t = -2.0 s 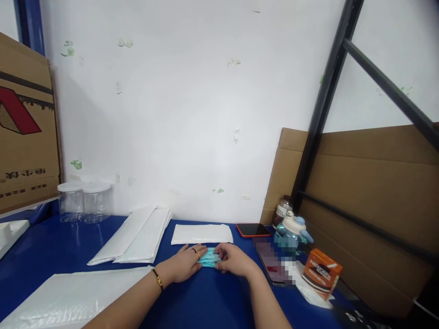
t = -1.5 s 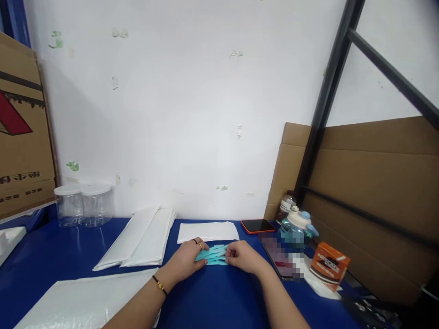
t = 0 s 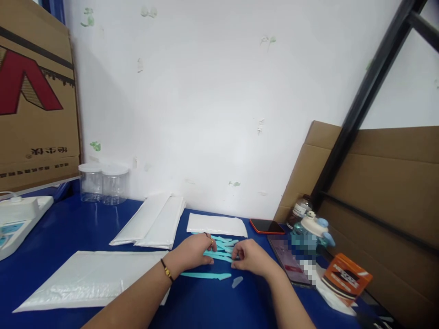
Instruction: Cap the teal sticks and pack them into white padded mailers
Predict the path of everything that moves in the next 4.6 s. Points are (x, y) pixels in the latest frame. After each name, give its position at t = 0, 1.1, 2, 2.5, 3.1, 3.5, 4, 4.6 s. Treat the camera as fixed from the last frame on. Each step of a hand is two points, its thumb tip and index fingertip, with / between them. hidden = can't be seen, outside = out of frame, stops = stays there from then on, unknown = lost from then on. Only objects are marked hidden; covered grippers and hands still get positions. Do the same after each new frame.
teal stick: (218, 257) (208, 271) stops
left hand: (214, 265)/(215, 254) (208, 250)/(207, 254) (209, 248)/(213, 243) (204, 262)/(205, 262) (208, 250)/(209, 251) (202, 256)/(204, 259) (205, 242)/(209, 241) (205, 248)/(206, 254)
right hand: (235, 265)/(236, 260) (240, 258)/(237, 260) (236, 254)/(233, 254) (244, 253)/(242, 255) (234, 252)/(231, 253) (241, 252)/(240, 255) (231, 247)/(228, 247) (237, 257)/(234, 257)

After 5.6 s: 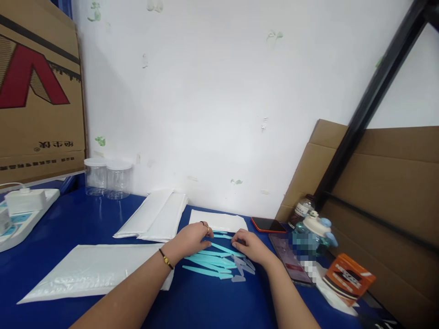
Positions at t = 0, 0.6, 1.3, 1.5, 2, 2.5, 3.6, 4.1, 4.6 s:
teal stick: (208, 272) (208, 272) (208, 272) (208, 272) (208, 272) (208, 272) (208, 272) (217, 271) (208, 263)
teal stick: hidden hidden (215, 236) (217, 239) (211, 244) (213, 248) (213, 248) hidden hidden
left hand: (210, 244)/(213, 237) (208, 240)/(206, 242) (204, 244)/(206, 236) (206, 240)/(209, 236) (195, 238)/(197, 243) (202, 237)/(207, 230) (207, 247)/(208, 244) (208, 269)/(210, 270) (209, 234)/(207, 238)
right hand: (236, 244)/(233, 246) (237, 252)/(236, 250) (232, 240)/(230, 238) (233, 243)/(231, 245) (238, 242)/(235, 245) (225, 239)/(223, 237) (242, 242)/(238, 242) (242, 287)/(241, 275) (242, 276)/(239, 275)

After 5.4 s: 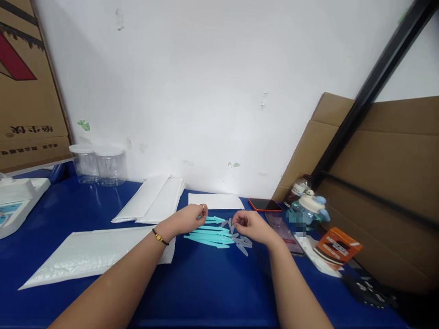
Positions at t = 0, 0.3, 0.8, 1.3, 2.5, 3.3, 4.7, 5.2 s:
teal stick: (215, 218) (213, 219) (212, 221) (212, 222) (213, 212) (220, 211) (218, 214) (218, 214)
clear plastic cap: hidden hidden hidden hidden (227, 213) (235, 210) hidden hidden

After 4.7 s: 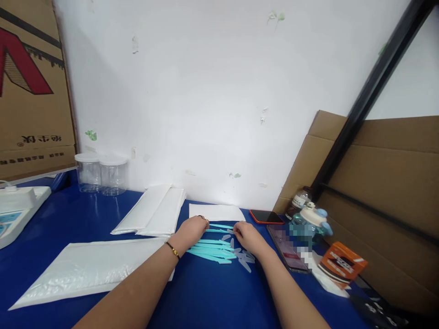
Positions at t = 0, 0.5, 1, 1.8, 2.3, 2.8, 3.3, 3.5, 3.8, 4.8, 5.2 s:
teal stick: hidden (213, 241) (216, 240) (217, 235) (218, 234) (221, 229) hidden hidden hidden hidden hidden
left hand: (203, 228)/(207, 231) (207, 228)/(212, 226) (204, 238)/(205, 239) (207, 232)/(207, 234) (205, 231)/(205, 233) (211, 229)/(214, 228) (205, 233)/(207, 237) (208, 239)/(208, 237) (207, 233)/(207, 238) stops
right hand: (237, 231)/(234, 234) (234, 230)/(230, 231) (230, 237)/(228, 239) (230, 233)/(228, 235) (233, 234)/(229, 236) (234, 230)/(229, 232) (237, 239)/(234, 241) (237, 239)/(234, 240) (235, 237)/(231, 238) stops

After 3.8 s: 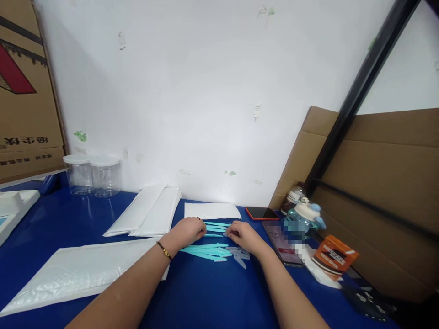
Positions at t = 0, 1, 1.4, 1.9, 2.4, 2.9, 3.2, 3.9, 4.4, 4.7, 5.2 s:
teal stick: hidden hidden hidden hidden (216, 245) (216, 240) (215, 238) (218, 226) (220, 223) (217, 226) hidden
clear plastic cap: hidden hidden hidden hidden (240, 248) (238, 242) (236, 242) (232, 227) (231, 225) hidden hidden
left hand: (202, 232)/(202, 237) (202, 232)/(202, 236) (204, 232)/(203, 236) (210, 232)/(211, 232) (209, 243)/(207, 243) (205, 240)/(206, 241) (205, 240)/(204, 241) (206, 225)/(210, 225) (210, 228)/(210, 229) (211, 230)/(212, 232) (205, 244)/(204, 242)
right hand: (231, 235)/(226, 236) (228, 236)/(224, 237) (229, 235)/(225, 237) (228, 234)/(223, 235) (245, 253)/(243, 250) (241, 239)/(238, 239) (242, 244)/(237, 243) (236, 230)/(233, 231) (235, 226)/(231, 227) (229, 229)/(223, 230) (232, 244)/(234, 244)

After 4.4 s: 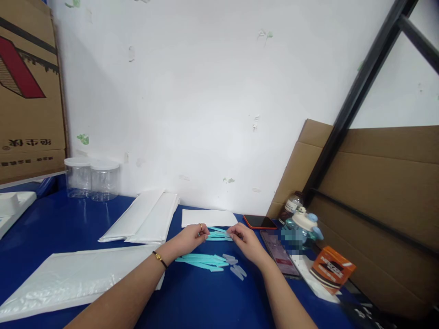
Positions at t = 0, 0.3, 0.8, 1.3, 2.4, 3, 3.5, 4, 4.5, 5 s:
teal stick: hidden hidden hidden hidden (214, 259) (216, 246) (217, 248) hidden hidden hidden
teal stick: hidden hidden hidden hidden hidden (214, 259) (214, 259) (215, 260) (214, 269) (216, 253)
clear plastic cap: (241, 271) (241, 271) (241, 271) (241, 271) (241, 271) (241, 271) (243, 272) (238, 263) (233, 255) (227, 254)
left hand: (207, 236)/(207, 237) (208, 238)/(209, 240) (202, 253)/(201, 250) (203, 248)/(203, 249) (201, 258)/(201, 256) (200, 244)/(202, 247) (205, 253)/(205, 249) (211, 260)/(211, 252) (208, 264)/(209, 262) (205, 250)/(205, 255)
right hand: (233, 234)/(229, 235) (226, 238)/(221, 238) (229, 253)/(231, 253) (227, 253)/(227, 253) (232, 266)/(234, 262) (230, 250)/(228, 251) (240, 269)/(243, 264) (243, 259)/(235, 259) (237, 259)/(237, 258) (234, 256)/(231, 258)

